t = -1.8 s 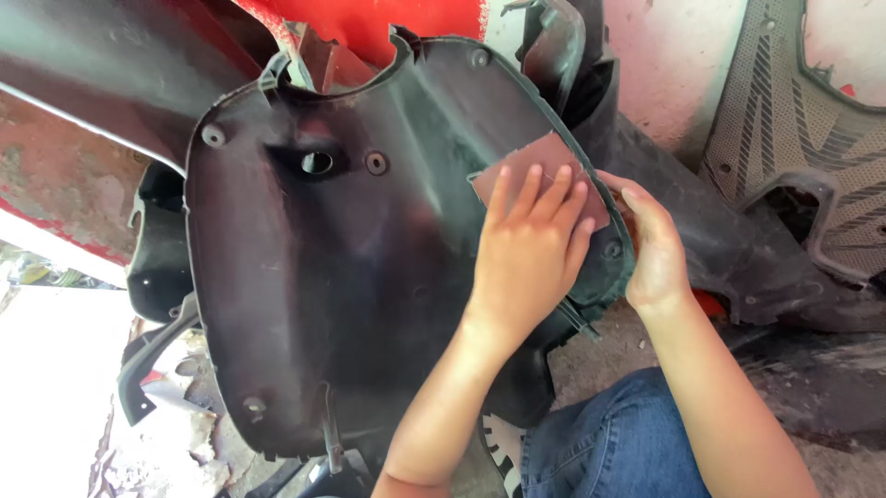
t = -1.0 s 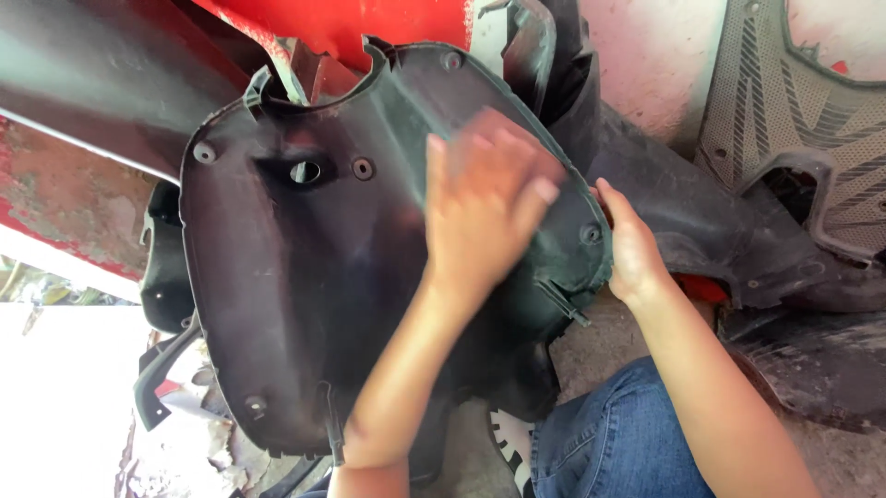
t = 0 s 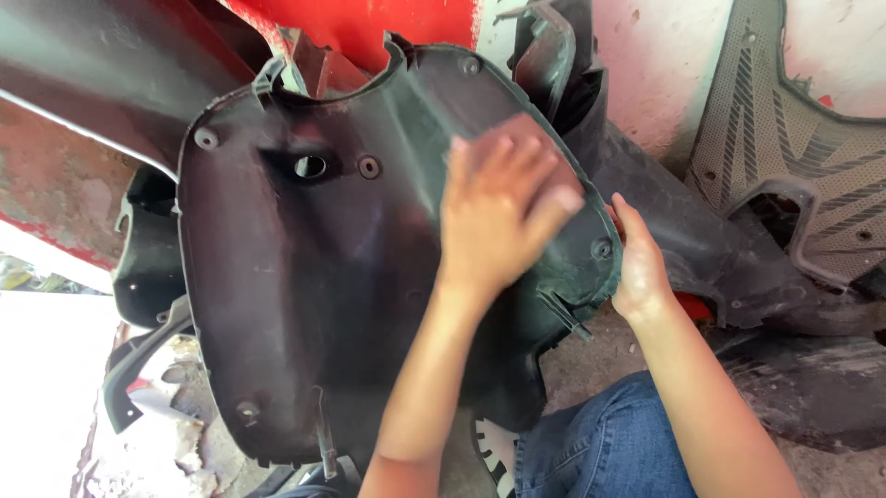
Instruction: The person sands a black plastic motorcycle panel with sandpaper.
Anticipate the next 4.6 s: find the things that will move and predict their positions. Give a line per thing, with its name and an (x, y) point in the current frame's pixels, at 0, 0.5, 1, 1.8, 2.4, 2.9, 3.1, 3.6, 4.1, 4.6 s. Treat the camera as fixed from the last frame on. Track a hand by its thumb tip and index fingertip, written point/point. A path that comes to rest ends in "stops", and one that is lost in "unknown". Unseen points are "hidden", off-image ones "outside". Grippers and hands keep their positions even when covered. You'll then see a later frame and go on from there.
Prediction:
reddish-brown sandpaper: (519, 166) (514, 175) (548, 242) (552, 262) (552, 267) (547, 251) (551, 270) (530, 238) (552, 268) (558, 267)
left hand: (579, 206)/(542, 153) (565, 234)/(547, 182) (593, 314)/(588, 250) (578, 337)/(595, 276) (579, 336)/(584, 277) (582, 337)/(582, 277) (583, 341)/(570, 289) (576, 335)/(585, 274) (577, 342)/(574, 293) (577, 310)/(597, 294)
right hand: (622, 200)/(593, 202) (622, 198)/(592, 205) (623, 196)/(587, 203) (637, 189)/(579, 199) (641, 183)/(581, 192) (606, 202)/(582, 207) (608, 203)/(584, 208) (607, 203)/(583, 208) (610, 203)/(583, 207) (616, 204)/(589, 210)

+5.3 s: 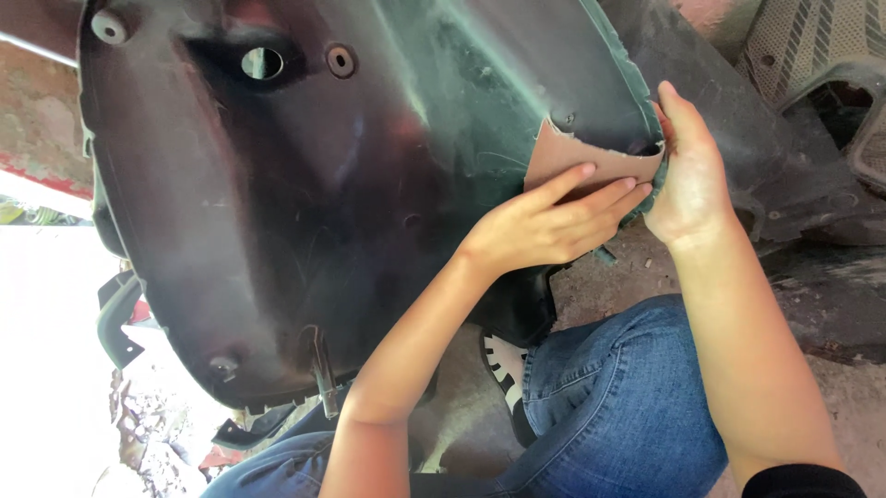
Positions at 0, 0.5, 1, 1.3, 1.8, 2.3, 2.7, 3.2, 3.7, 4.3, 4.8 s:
reddish-brown sandpaper: (588, 166) (586, 147) (592, 135) (590, 118) (595, 103) (550, 97) (513, 91) (381, 172) (332, 254) (354, 190) (298, 203)
black plastic motorcycle panel: (356, 163) (353, 166) (386, 144) (386, 144) (386, 144) (386, 144) (386, 144) (386, 144) (386, 144) (372, 147) (358, 146)
left hand: (597, 220)/(609, 198) (616, 212)/(633, 195) (625, 212)/(621, 171) (574, 189)/(559, 193) (312, 143)/(285, 135) (283, 133)/(269, 124) (282, 146)/(260, 126) (394, 247)/(381, 214) (180, 193)/(70, 134) (102, 206)/(124, 179) (76, 201)/(125, 176)
right hand: (675, 88)/(626, 101) (673, 108)/(657, 73) (631, 116)/(639, 86) (626, 113)/(628, 102) (598, 155)/(619, 115) unknown

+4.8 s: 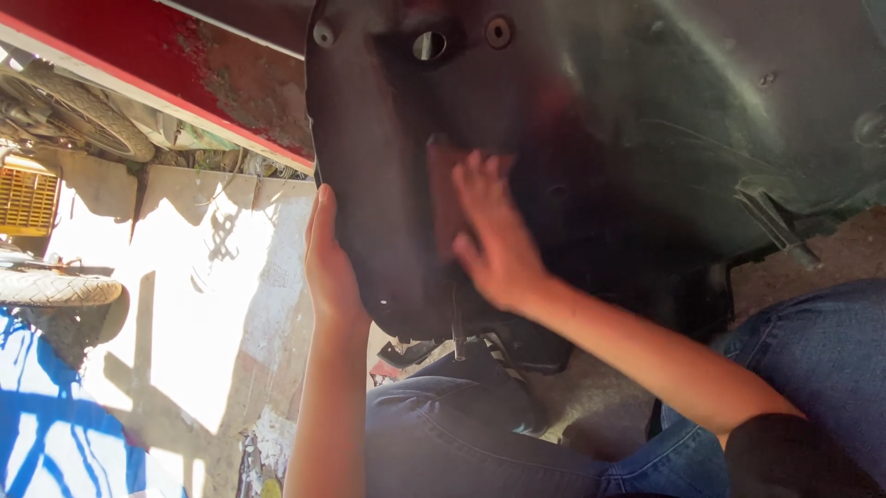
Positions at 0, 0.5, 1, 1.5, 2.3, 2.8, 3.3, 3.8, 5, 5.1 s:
reddish-brown sandpaper: (461, 194) (453, 225) (466, 127) (482, 133) (456, 193) (469, 63) outside outside (444, 28) (437, 29)
black plastic motorcycle panel: (515, 145) (524, 151) (541, 159) (539, 160) (541, 162) (550, 158) (547, 166) (553, 158) (557, 148) (557, 149)
left hand: (323, 195)/(351, 173) (325, 196)/(354, 175) (341, 206)/(348, 187) (340, 205)/(345, 189) (342, 205)/(347, 187) (345, 203)/(351, 183) (344, 206)/(349, 184) (346, 207)/(348, 183) (348, 214)/(348, 188) (348, 214)/(348, 188)
right hand: (455, 241)/(467, 170) (449, 264)/(456, 187) (469, 188)/(463, 118) (501, 199)/(485, 111) (478, 231)/(444, 181) (495, 119)/(457, 107) (549, 14)/outside (490, 16)/outside (487, 57)/(460, 0) (476, 59)/outside

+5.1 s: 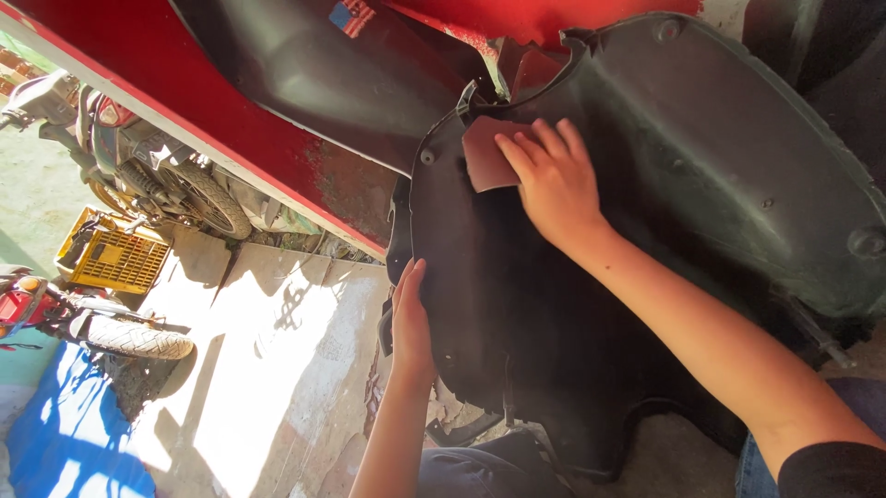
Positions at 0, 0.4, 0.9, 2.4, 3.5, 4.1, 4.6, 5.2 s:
reddish-brown sandpaper: (498, 152) (507, 144) (511, 142) (552, 159) (546, 228) (540, 212) (485, 210) (451, 228)
left hand: (415, 275)/(417, 258) (411, 276)/(417, 258) (415, 275)/(416, 258) (419, 265)/(423, 250) (416, 256)/(424, 242) stops
right hand: (525, 173)/(508, 134) (539, 153)/(522, 124) (539, 149)/(524, 124) (565, 178)/(561, 141) (564, 238)/(540, 205) (532, 226)/(547, 207) (493, 244)/(496, 193) (462, 253)/(466, 198)

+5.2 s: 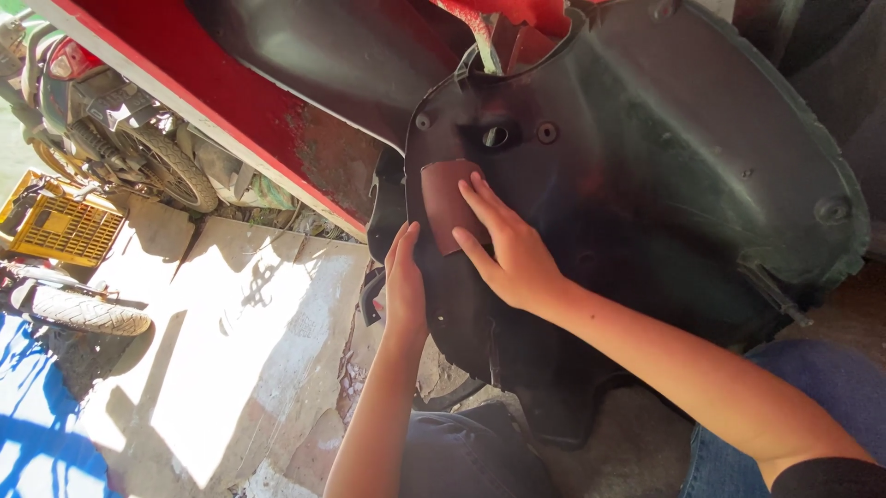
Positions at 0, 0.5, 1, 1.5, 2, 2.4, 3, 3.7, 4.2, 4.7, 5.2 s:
reddish-brown sandpaper: (453, 205) (455, 181) (444, 162) (456, 263) (468, 301) (459, 323) (504, 330) (495, 357) (532, 348) (516, 335) (498, 344)
black plastic motorcycle panel: (568, 220) (577, 228) (573, 222) (576, 220) (575, 226) (568, 228) (569, 227) (573, 232) stops
left hand: (409, 233)/(413, 221) (402, 232)/(423, 221) (407, 232)/(417, 220) (410, 234)/(420, 220) (411, 235)/(424, 224) (409, 236)/(432, 227) (417, 238)/(438, 230) (408, 261)/(441, 247) stops
right hand: (463, 230)/(468, 175) (449, 212)/(446, 173) (437, 189)/(436, 150) (453, 287)/(437, 238) (470, 341)/(443, 300) (479, 337)/(445, 332) (510, 361)/(505, 307) (507, 400)/(494, 334) (514, 382)/(520, 335) (519, 377)/(522, 335) (500, 387)/(491, 338)

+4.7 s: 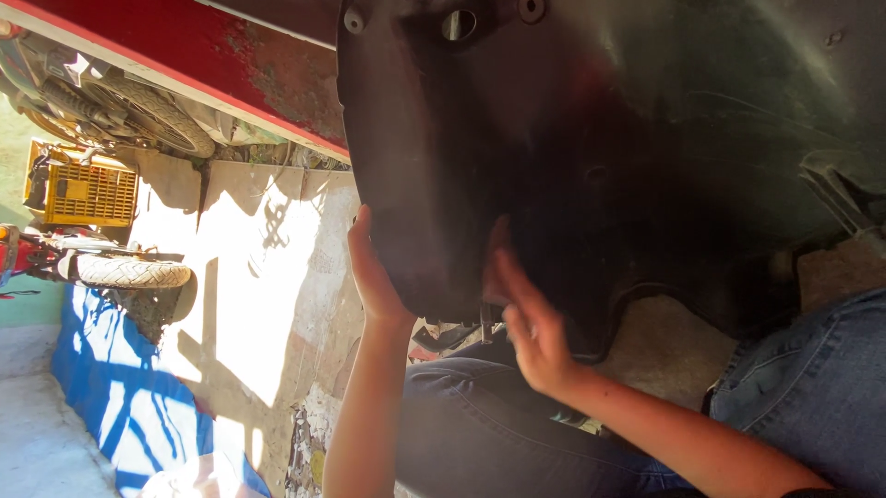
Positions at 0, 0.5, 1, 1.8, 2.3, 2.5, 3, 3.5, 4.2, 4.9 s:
reddish-brown sandpaper: (498, 266) (480, 280) (542, 183) (602, 101) (642, 76) (660, 68) outside (794, 19) (773, 13) outside
black plastic motorcycle panel: (556, 134) (552, 135) (546, 141) (539, 124) (521, 112) (522, 113) (513, 131) (520, 123) stops
left hand: (359, 214)/(392, 193) (356, 214)/(391, 191) (356, 219)/(390, 195) (360, 212)/(390, 190) (363, 195)/(388, 164) (371, 194)/(392, 158) (375, 203)/(395, 164) (374, 200)/(391, 160) (375, 203)/(391, 167) (375, 209)/(387, 174)
right hand: (508, 311)/(505, 263) (488, 327)/(471, 273) (512, 251)/(512, 192) (561, 152)/(572, 96) (615, 114)/(622, 59) (638, 111)/(639, 57) (757, 79)/outside (765, 68)/outside (751, 55)/outside (716, 65)/outside

